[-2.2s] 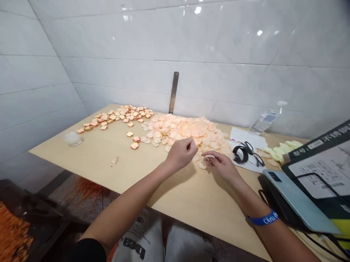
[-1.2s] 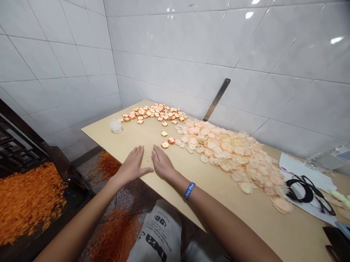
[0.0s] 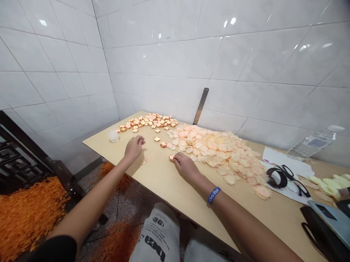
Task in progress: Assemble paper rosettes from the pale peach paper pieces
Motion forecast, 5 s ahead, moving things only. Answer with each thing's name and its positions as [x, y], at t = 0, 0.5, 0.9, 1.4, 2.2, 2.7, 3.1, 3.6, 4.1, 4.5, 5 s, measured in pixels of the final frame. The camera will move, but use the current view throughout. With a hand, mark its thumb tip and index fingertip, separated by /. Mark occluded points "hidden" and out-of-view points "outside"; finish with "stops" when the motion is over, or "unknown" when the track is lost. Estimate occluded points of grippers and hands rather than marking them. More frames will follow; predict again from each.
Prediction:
red-edged stack of paper petals: [172, 157] [185, 166] [237, 161] [237, 174] [236, 172] [232, 172] [236, 170] [235, 175] [241, 170] [236, 173] [235, 175]
left hand: [142, 140]/[145, 142] [164, 138]/[161, 143] [239, 163]/[243, 161] [239, 176]/[247, 167] [242, 179]/[252, 168] [239, 176]/[244, 168] [242, 178]/[245, 164] [244, 182]/[252, 168] [242, 172]/[245, 167] [242, 177]/[249, 171] [240, 179]/[245, 169]
right hand: [173, 158]/[172, 162] [181, 164]/[177, 163] [252, 161]/[238, 163] [244, 167]/[243, 175] [244, 169]/[237, 169] [243, 169]/[236, 170] [249, 168]/[239, 174] [244, 169]/[237, 172] [255, 170]/[240, 171] [249, 172]/[237, 172] [251, 172]/[242, 178]

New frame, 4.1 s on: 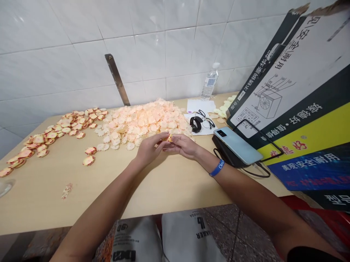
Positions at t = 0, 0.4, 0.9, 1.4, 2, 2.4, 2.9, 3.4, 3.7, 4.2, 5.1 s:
red-edged stack of paper petals: [170, 138] [167, 144] [167, 145] [168, 145] [167, 139] [167, 143] [168, 149] [165, 141] [167, 147] [166, 141] [166, 142]
left hand: [167, 143]/[169, 136] [169, 147]/[172, 138] [170, 148]/[171, 137] [172, 151]/[175, 136] [169, 144]/[168, 134] [172, 148]/[173, 139] [171, 152]/[178, 141] [170, 147]/[171, 134] [170, 149]/[175, 139] [169, 147]/[170, 137] [170, 146]/[169, 138]
right hand: [170, 139]/[165, 143] [167, 143]/[164, 145] [167, 142]/[168, 149] [166, 144]/[167, 145] [169, 142]/[167, 146] [170, 144]/[166, 146] [165, 146]/[165, 148] [167, 143]/[164, 141] [164, 146]/[164, 146] [169, 142]/[167, 147] [169, 144]/[167, 148]

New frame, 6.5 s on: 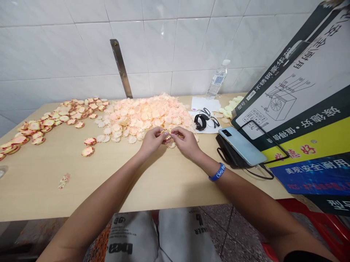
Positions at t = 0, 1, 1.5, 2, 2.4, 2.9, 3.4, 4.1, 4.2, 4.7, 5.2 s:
red-edged stack of paper petals: [167, 137] [168, 142] [165, 137] [166, 140] [169, 141] [171, 144] [167, 136] [167, 142] [168, 139] [172, 144] [167, 138]
left hand: [171, 132]/[166, 136] [172, 131]/[168, 145] [168, 134]/[169, 136] [169, 128]/[163, 145] [171, 131]/[169, 146] [175, 138]/[170, 148] [172, 137]/[168, 142] [171, 130]/[164, 146] [175, 135]/[166, 146] [180, 146]/[178, 148] [171, 136]/[168, 144]
right hand: [171, 134]/[170, 136] [168, 135]/[170, 136] [189, 120]/[188, 111] [169, 136]/[167, 132] [172, 132]/[175, 135] [192, 117]/[192, 121] [182, 126]/[176, 125] [168, 137]/[169, 137] [170, 135]/[172, 137] [190, 118]/[192, 121] [180, 128]/[174, 128]

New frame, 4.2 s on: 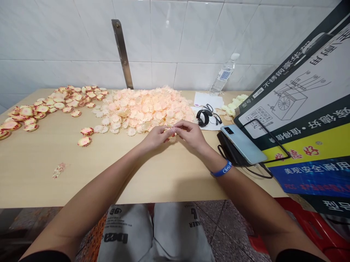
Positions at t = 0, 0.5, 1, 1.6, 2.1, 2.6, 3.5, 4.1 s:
left hand: [177, 129]/[167, 140] [181, 140]/[178, 142] [172, 129]/[169, 138] [172, 124]/[163, 140] [175, 128]/[170, 140] [172, 126]/[164, 139] [174, 129]/[169, 137] [170, 123]/[167, 139]
right hand: [172, 128]/[173, 131] [194, 112]/[194, 115] [182, 122]/[176, 122] [172, 129]/[173, 132] [194, 112]/[192, 114] [186, 119]/[183, 120] [190, 117]/[185, 109] [167, 133]/[167, 132]

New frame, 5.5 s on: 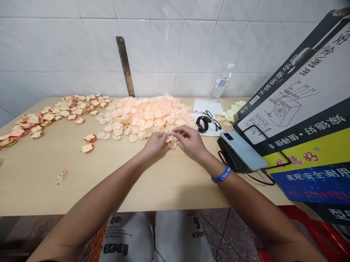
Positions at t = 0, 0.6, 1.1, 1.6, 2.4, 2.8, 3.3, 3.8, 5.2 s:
left hand: [173, 132]/[163, 142] [173, 133]/[166, 144] [171, 130]/[162, 143] [174, 132]/[168, 146] [171, 130]/[165, 144] [170, 129]/[171, 136] [182, 145]/[177, 145] [181, 145]/[179, 141] [178, 137]/[175, 137]
right hand: [173, 134]/[171, 134] [189, 121]/[190, 121] [173, 135]/[172, 132] [194, 119]/[193, 117] [172, 134]/[172, 137] [187, 122]/[189, 123] [182, 125]/[184, 128] [186, 126]/[179, 117] [190, 124]/[181, 115]

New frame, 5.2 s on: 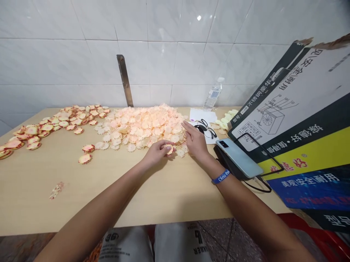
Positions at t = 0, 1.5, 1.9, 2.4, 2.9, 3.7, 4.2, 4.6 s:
red-edged stack of paper petals: [169, 149] [166, 145] [164, 145] [165, 147] [167, 147] [171, 150] [171, 153] [172, 157]
left hand: [176, 145]/[173, 145] [170, 138]/[169, 140] [168, 138]/[165, 144] [165, 137]/[165, 147] [166, 140]/[168, 145] [155, 121]/[159, 120] [167, 148]/[168, 149] [167, 152]/[169, 153]
right hand: [186, 132]/[178, 124] [186, 134]/[178, 133] [170, 141]/[173, 151] [165, 146]/[168, 157] [167, 144]/[170, 153] [168, 145]/[179, 152] [169, 149]/[176, 156] [169, 151]/[177, 157]

